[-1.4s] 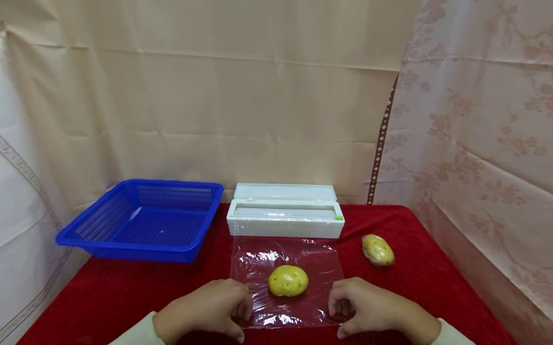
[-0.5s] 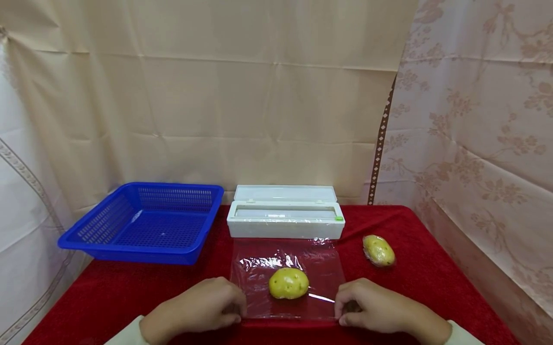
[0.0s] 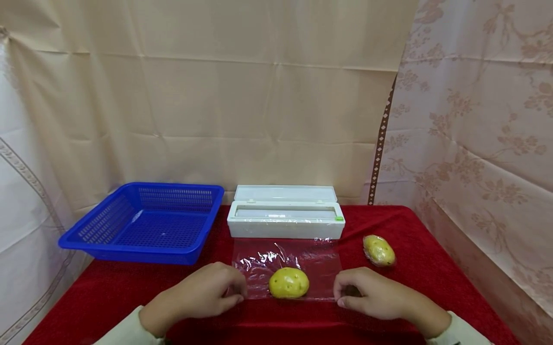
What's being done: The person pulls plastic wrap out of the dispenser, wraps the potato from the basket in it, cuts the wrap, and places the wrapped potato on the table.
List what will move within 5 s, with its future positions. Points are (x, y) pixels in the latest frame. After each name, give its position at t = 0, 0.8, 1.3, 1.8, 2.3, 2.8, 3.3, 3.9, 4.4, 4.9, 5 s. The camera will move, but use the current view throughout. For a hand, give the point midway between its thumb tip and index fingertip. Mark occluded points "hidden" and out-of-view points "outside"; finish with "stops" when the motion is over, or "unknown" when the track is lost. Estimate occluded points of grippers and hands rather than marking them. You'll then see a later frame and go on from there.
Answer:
yellow potato: (289, 284) (289, 284) (287, 276) (287, 270) (288, 278) (288, 278) (288, 279) (289, 278) (289, 279) (289, 273) (289, 273)
clear plastic wrap sheet: (289, 271) (288, 269) (287, 267) (287, 262) (288, 265) (288, 266) (288, 266) (289, 263) stops
left hand: (244, 298) (247, 281) (249, 274) (254, 272) (255, 274) (254, 278) (257, 277) (282, 282) (282, 278) (282, 271) (283, 271)
right hand: (339, 302) (330, 280) (324, 274) (321, 271) (320, 276) (322, 278) (320, 277) (298, 284) (299, 278) stops

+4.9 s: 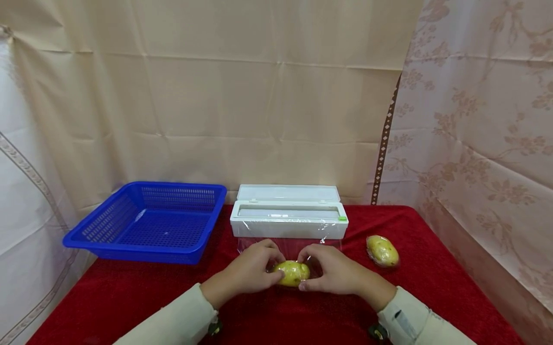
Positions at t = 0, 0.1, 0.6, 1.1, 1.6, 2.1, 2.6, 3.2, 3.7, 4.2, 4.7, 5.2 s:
yellow potato: (292, 273) (292, 273) (290, 265) (290, 258) (290, 254) (290, 252) (289, 250) (290, 251) (292, 253) (297, 254) stops
clear plastic wrap sheet: (291, 260) (292, 260) (292, 256) (289, 252) (289, 250) (288, 248) (288, 246) (290, 248) (299, 249) (323, 258) stops
left hand: (285, 271) (285, 271) (287, 265) (285, 254) (284, 250) (283, 247) (283, 245) (279, 243) (277, 246) (294, 236) (328, 217) (340, 217)
right hand: (299, 275) (300, 275) (298, 268) (298, 257) (297, 251) (297, 250) (297, 247) (300, 245) (307, 238) (337, 212) (337, 215) (339, 218)

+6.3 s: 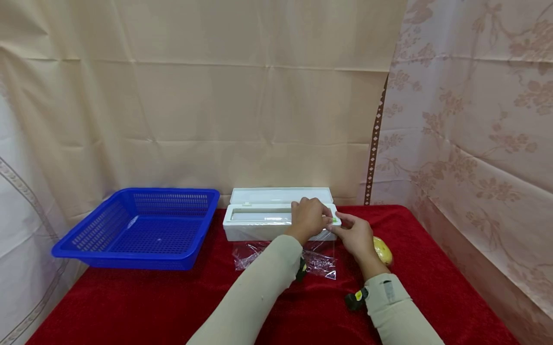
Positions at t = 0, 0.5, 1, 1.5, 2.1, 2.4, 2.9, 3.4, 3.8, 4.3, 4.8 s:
green slide cutter: (334, 219) (333, 219) (333, 219) (331, 219) (321, 220) (318, 220) (314, 221) (302, 220) (297, 220) (288, 220) (286, 220)
left hand: (333, 220) (332, 219) (331, 220) (330, 219) (320, 219) (317, 219) (312, 219) (302, 220) (296, 220) (288, 220) (285, 220)

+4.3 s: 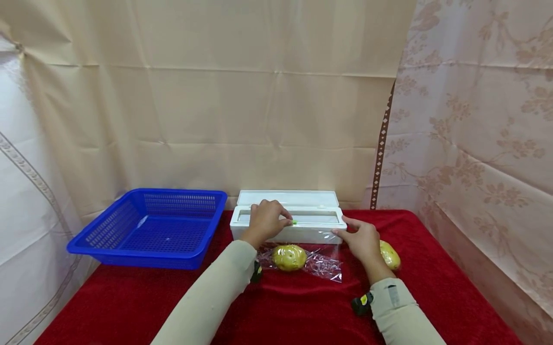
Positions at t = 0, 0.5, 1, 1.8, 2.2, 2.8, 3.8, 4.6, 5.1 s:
green slide cutter: (294, 222) (292, 222) (291, 223) (288, 222) (287, 222) (272, 222) (244, 222) (237, 221) (236, 221)
left hand: (294, 222) (291, 222) (290, 222) (288, 222) (285, 222) (271, 221) (244, 221) (238, 220) (244, 221)

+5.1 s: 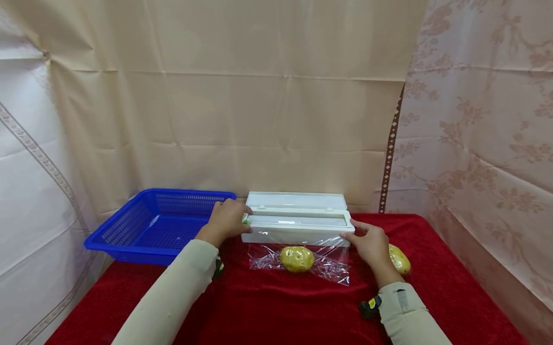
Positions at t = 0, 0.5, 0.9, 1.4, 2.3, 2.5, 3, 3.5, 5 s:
yellow potato: (296, 259) (296, 259) (296, 259) (296, 259) (296, 259) (296, 259) (296, 259) (298, 258) (296, 282)
clear plastic wrap sheet: (299, 257) (299, 256) (299, 257) (299, 259) (299, 263) (299, 262) (300, 261) (299, 261) (296, 292)
left hand: (252, 222) (252, 228) (251, 229) (247, 236) (248, 250) (250, 249) (273, 257) (297, 275) (284, 288)
right hand: (347, 225) (347, 225) (345, 231) (348, 243) (346, 274) (344, 275) (330, 245) (304, 249) (305, 279)

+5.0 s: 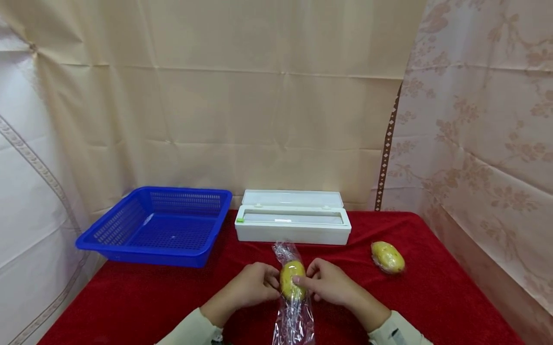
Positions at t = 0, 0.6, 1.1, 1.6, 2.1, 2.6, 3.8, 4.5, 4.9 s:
yellow potato: (293, 281) (294, 279) (293, 278) (294, 277) (295, 282) (295, 283) (293, 297) stops
clear plastic wrap sheet: (293, 290) (294, 291) (293, 289) (291, 278) (292, 274) (292, 275) (293, 287) stops
left hand: (281, 287) (289, 286) (292, 284) (291, 284) (293, 285) (291, 281) (291, 280) (290, 280) (294, 287)
right hand: (302, 278) (305, 295) (299, 290) (299, 287) (300, 287) (299, 283) (296, 283) (295, 284) (299, 289)

